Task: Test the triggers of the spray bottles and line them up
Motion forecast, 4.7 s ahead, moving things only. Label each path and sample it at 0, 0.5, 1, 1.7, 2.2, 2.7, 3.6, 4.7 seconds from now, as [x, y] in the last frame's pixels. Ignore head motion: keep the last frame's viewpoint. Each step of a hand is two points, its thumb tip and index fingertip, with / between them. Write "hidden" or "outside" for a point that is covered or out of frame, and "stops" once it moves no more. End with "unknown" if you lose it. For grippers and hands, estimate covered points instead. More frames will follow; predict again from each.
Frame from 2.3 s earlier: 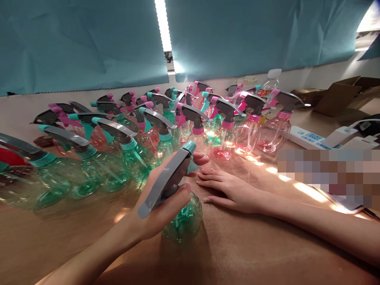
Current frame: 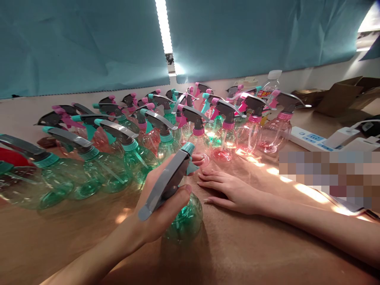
green spray bottle with grey and teal trigger: [180, 200] [180, 200] [180, 201] [180, 201] [179, 202] [179, 202] [180, 201] outside
left hand: [193, 186]/[209, 162] [193, 187]/[206, 158] [193, 189]/[207, 164] [191, 185]/[204, 164] [188, 185]/[192, 183] unknown
right hand: [207, 202]/[197, 185] [207, 203]/[196, 185] [207, 203]/[196, 185] [208, 203]/[197, 185] [207, 203]/[197, 185] [207, 203]/[197, 185] [207, 203]/[198, 187] [103, 247]/[112, 236]

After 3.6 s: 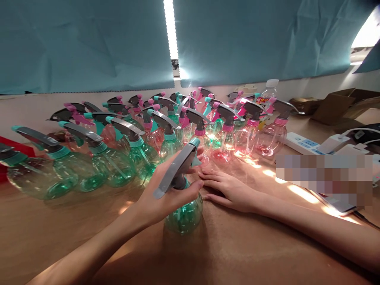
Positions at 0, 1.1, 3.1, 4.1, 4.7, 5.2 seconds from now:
green spray bottle with grey and teal trigger: [182, 192] [59, 250] outside outside stops
green spray bottle with grey and teal trigger: [31, 171] [31, 171] outside [147, 219] [179, 199] [167, 194]
left hand: [203, 181]/[204, 152] [25, 267]/[43, 230] outside [144, 255]/[148, 198] [194, 202]/[180, 151] [177, 175]/[183, 157]
right hand: [206, 199]/[198, 184] [111, 232]/[117, 223] outside [160, 250]/[167, 185] [177, 248]/[173, 187] [192, 230]/[178, 185]

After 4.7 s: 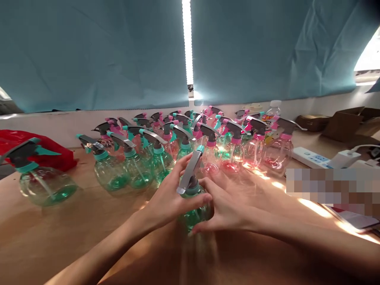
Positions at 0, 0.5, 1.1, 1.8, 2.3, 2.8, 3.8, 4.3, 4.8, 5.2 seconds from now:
green spray bottle with grey and teal trigger: [194, 199] [185, 188] [180, 180] [181, 180] [187, 187] hidden [193, 182] stops
left hand: [209, 196]/[198, 156] [195, 175]/[200, 161] [189, 173]/[196, 159] [188, 174]/[190, 170] [194, 183]/[201, 167] unknown
right hand: [193, 239]/[189, 188] [205, 229]/[192, 188] [206, 217]/[195, 192] [206, 217]/[196, 192] [206, 217]/[196, 192] [209, 221]/[196, 191] stops

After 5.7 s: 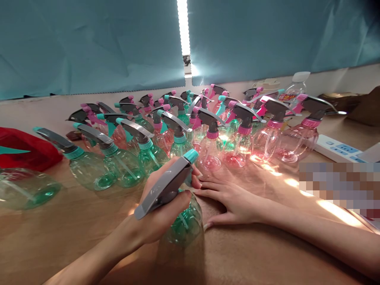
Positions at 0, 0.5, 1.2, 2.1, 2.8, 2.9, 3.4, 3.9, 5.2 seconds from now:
green spray bottle with grey and teal trigger: [179, 205] [181, 201] [181, 201] [181, 201] [181, 203] [181, 203] [181, 204] [182, 201] [175, 196]
left hand: [190, 190]/[205, 165] [201, 186]/[204, 158] [199, 189]/[207, 154] [199, 192]/[206, 158] [201, 190]/[206, 161] [201, 190]/[205, 163] [201, 192]/[205, 166] [198, 191]/[206, 150] [190, 184]/[198, 151]
right hand: [209, 234]/[192, 190] [208, 230]/[193, 192] [208, 230]/[194, 193] [208, 230]/[193, 193] [208, 230]/[193, 192] [208, 229]/[193, 192] [208, 229]/[193, 192] [207, 228]/[194, 192] [215, 217]/[204, 191]

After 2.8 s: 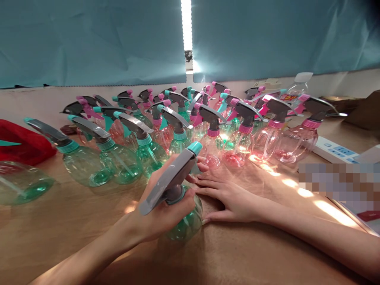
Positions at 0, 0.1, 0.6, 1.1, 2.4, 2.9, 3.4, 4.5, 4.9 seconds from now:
green spray bottle with grey and teal trigger: [180, 201] [181, 201] [180, 202] [181, 199] [174, 194] [174, 194] [180, 206] stops
left hand: [202, 188]/[207, 159] [201, 188]/[205, 161] [201, 190]/[206, 163] [198, 189]/[208, 147] [190, 181]/[199, 148] [190, 183]/[199, 148] [196, 192]/[201, 156] [201, 194]/[210, 158] [198, 190]/[202, 152]
right hand: [206, 228]/[191, 191] [206, 228]/[191, 190] [206, 228]/[191, 191] [205, 227]/[192, 191] [213, 216]/[202, 189] stops

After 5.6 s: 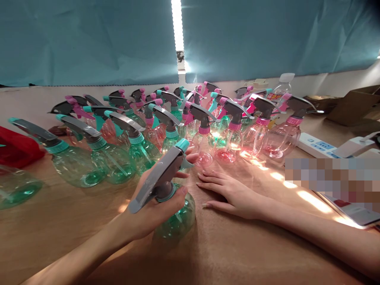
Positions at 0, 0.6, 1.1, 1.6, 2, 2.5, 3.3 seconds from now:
green spray bottle with grey and teal trigger: [172, 199] [172, 200] [171, 204] [173, 202] [173, 200] [169, 202] [34, 274]
left hand: [187, 184]/[190, 150] [185, 185]/[188, 151] [187, 194]/[199, 172] [191, 191]/[199, 162] [193, 188]/[196, 152] [192, 210]/[182, 155] [48, 265]/[53, 227]
right hand: [206, 209]/[197, 185] [205, 209]/[197, 185] [206, 209]/[196, 186] [207, 209]/[196, 186] [207, 209]/[197, 187] [205, 211]/[195, 188] [125, 208]/[129, 200]

